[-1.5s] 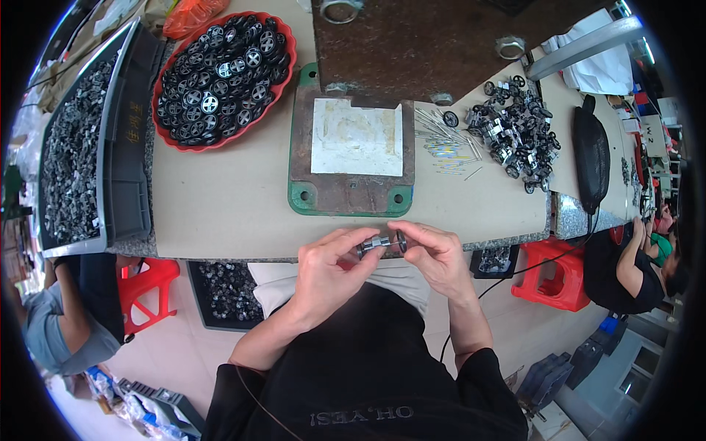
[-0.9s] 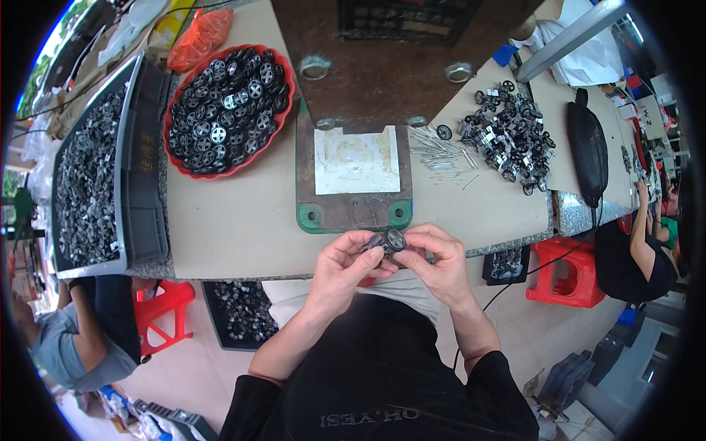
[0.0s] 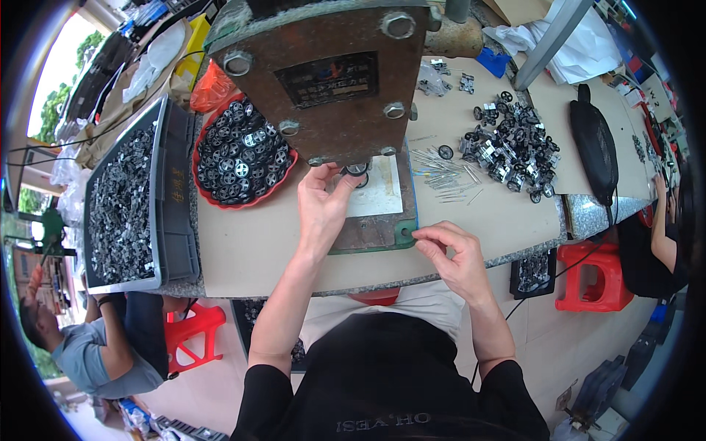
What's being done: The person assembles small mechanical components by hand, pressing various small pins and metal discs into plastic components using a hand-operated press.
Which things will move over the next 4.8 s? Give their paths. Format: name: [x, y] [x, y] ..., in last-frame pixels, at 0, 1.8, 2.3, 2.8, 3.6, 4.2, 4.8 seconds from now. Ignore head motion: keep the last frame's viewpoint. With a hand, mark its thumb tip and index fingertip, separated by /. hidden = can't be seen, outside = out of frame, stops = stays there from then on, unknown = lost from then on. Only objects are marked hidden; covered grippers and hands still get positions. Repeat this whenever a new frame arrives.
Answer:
small grey gearbox with axle: [355, 175] [364, 173] [364, 173] [347, 219] [400, 231] [537, 153] hidden
black spoked toy wheel: [356, 168] [367, 166] [368, 168] [359, 231] [415, 244] hidden hidden
metal press lever with red knob: [458, 10] hidden [603, 163] outside hidden hidden hidden
left hand: [360, 174]/[354, 163] [366, 175]/[352, 163] [365, 173]/[357, 160] [334, 222]/[341, 208] [396, 244]/[384, 216] [254, 181]/[250, 168] [271, 180]/[272, 167]

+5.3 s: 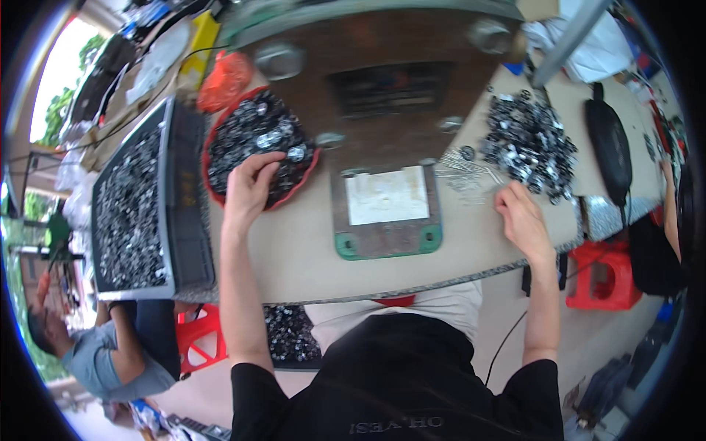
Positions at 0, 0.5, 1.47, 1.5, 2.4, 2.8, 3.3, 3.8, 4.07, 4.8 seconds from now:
black spoked toy wheel: hidden [372, 257] [396, 264] [396, 264] [381, 262] [379, 272] [378, 275] [384, 273] hidden hidden
thin metal axle pin: [462, 216] [428, 238] [403, 266] [403, 266] [392, 258] [390, 270] [385, 272] [393, 269] [414, 269] [416, 268]
small grey gearbox: hidden hidden hidden hidden hidden hidden [448, 123] [453, 180] [455, 230] [438, 259]
left hand: [272, 169]/[277, 161] [364, 271]/[366, 257] [390, 274]/[394, 248] [391, 275]/[394, 249] [381, 268]/[382, 247] [379, 274]/[381, 257] [374, 274]/[378, 263] [381, 273]/[385, 265] [399, 276]/[401, 266] [399, 275]/[402, 265]
right hand: [500, 207]/[503, 203] [448, 243]/[440, 236] [427, 271]/[415, 260] [427, 271]/[415, 260] [414, 274]/[411, 254] [441, 96]/[439, 87] [458, 122]/[451, 116] [451, 122]/[455, 103] [452, 240]/[448, 210] [433, 271]/[432, 248]

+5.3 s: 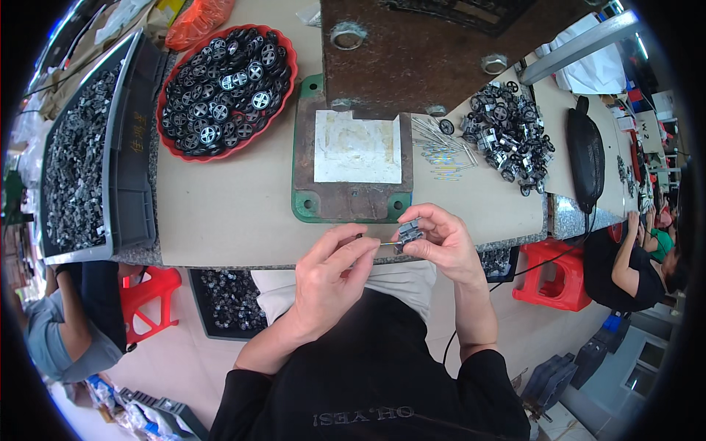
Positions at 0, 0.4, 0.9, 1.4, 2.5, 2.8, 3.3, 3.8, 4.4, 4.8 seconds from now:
black spoked toy wheel: hidden hidden hidden hidden hidden hidden [367, 244] [371, 252] [371, 262] [372, 250]
thin metal axle pin: [389, 244] [386, 243] [381, 240] [379, 243] [375, 244] [373, 244] [374, 241] [376, 241] stops
small grey gearbox: [409, 233] [409, 233] [398, 230] [397, 233] [395, 236] [391, 234] [390, 231] [384, 241] [376, 244] [387, 231]
left hand: [370, 249]/[373, 239] [366, 248]/[371, 239] [366, 248]/[369, 238] [365, 249]/[367, 241] [365, 249]/[370, 241] [366, 246]/[370, 238] [368, 249]/[368, 220] [372, 256]/[376, 227] [368, 245]/[381, 236] [371, 254]/[376, 223]
right hand: [405, 248]/[401, 219] [400, 248]/[399, 219] [388, 244]/[394, 203] [388, 249]/[392, 203] [384, 252]/[386, 203] [382, 249]/[387, 200] [388, 246]/[389, 211] [387, 254]/[379, 224] [385, 256]/[366, 229] [391, 246]/[382, 213]

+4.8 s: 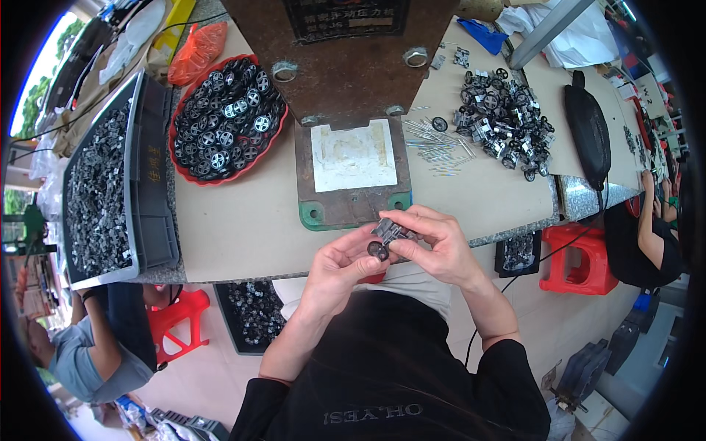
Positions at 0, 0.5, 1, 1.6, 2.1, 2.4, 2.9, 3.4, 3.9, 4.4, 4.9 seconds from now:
thin metal axle pin: [385, 244] hidden hidden hidden [403, 250] [404, 251] [407, 252] [404, 247] [404, 244] [398, 244] hidden
small grey gearbox: [390, 232] [391, 237] [376, 247] [387, 249] stops
black spoked toy wheel: [439, 123] [439, 123] [439, 123] [422, 190] [414, 231] [407, 240] [412, 244] [408, 244] [411, 238] [407, 239] [408, 249]
left hand: [377, 255]/[380, 226] [382, 260]/[381, 227] [370, 250]/[376, 238] [383, 253]/[389, 241] [393, 259]/[399, 248] [392, 256]/[399, 247] [395, 256]/[402, 252] [393, 254]/[398, 247] [387, 252]/[388, 231] [388, 253]/[384, 234] [386, 259]/[388, 238]
right hand: [395, 246]/[382, 215] [398, 250]/[385, 222] [431, 180]/[430, 155] [427, 196]/[424, 181] [421, 242]/[409, 228] [411, 251]/[403, 233] [413, 257]/[403, 233] [410, 256]/[398, 228] [406, 262]/[406, 233] [413, 246]/[402, 226] [411, 256]/[399, 234]

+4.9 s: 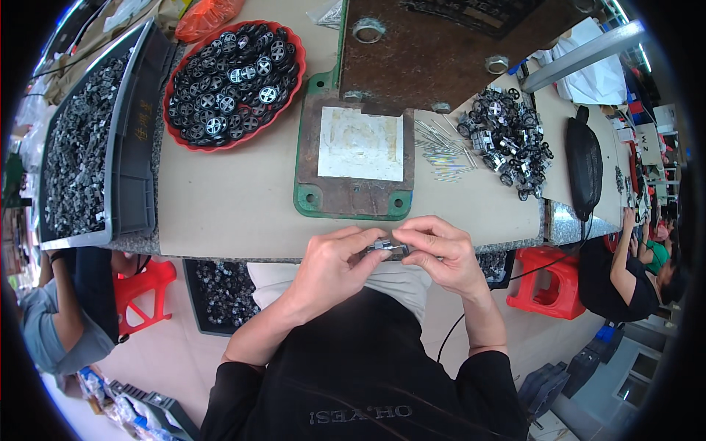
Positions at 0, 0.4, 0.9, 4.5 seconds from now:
small grey gearbox: [382, 247] [382, 239] [369, 223] [349, 158]
black spoked toy wheel: [404, 248] [405, 237] [379, 221] [356, 182]
left hand: [377, 255]/[382, 234] [381, 244]/[382, 224] [377, 232]/[378, 206] [347, 166]/[344, 150]
right hand: [404, 255]/[396, 232] [398, 250]/[398, 223] [403, 232]/[399, 204] unknown

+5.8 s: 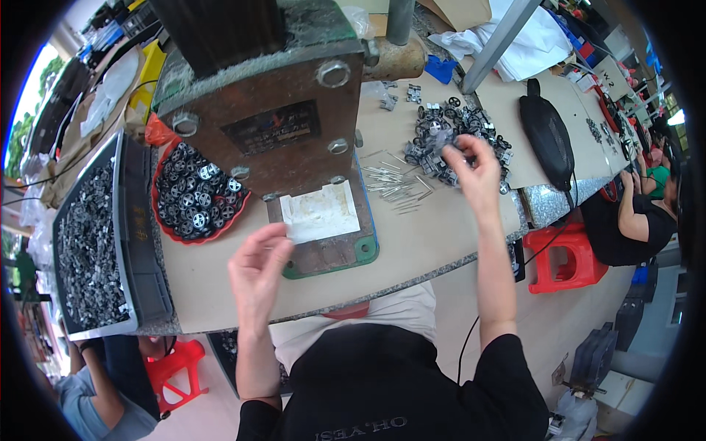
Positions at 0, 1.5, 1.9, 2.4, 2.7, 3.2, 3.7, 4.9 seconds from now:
black spoked toy wheel: hidden [331, 284] [338, 287] [341, 288] [345, 293] [342, 289] [345, 292] [328, 287]
thin metal axle pin: hidden [415, 204] [350, 288] [349, 287] [353, 288] [351, 289] [355, 294] [339, 291]
left hand: [293, 247]/[285, 225] [319, 292]/[323, 265] [334, 297]/[335, 266] [342, 300]/[341, 271] [348, 303]/[347, 274] [346, 300]/[342, 275] [347, 304]/[342, 277] [328, 289]/[325, 273]
right hand: [445, 153]/[455, 145] [426, 215]/[424, 212] [372, 293]/[361, 282] [376, 293]/[364, 284] [367, 290]/[365, 284] [375, 290]/[366, 283] [371, 302]/[370, 293] [414, 88]/[423, 82]

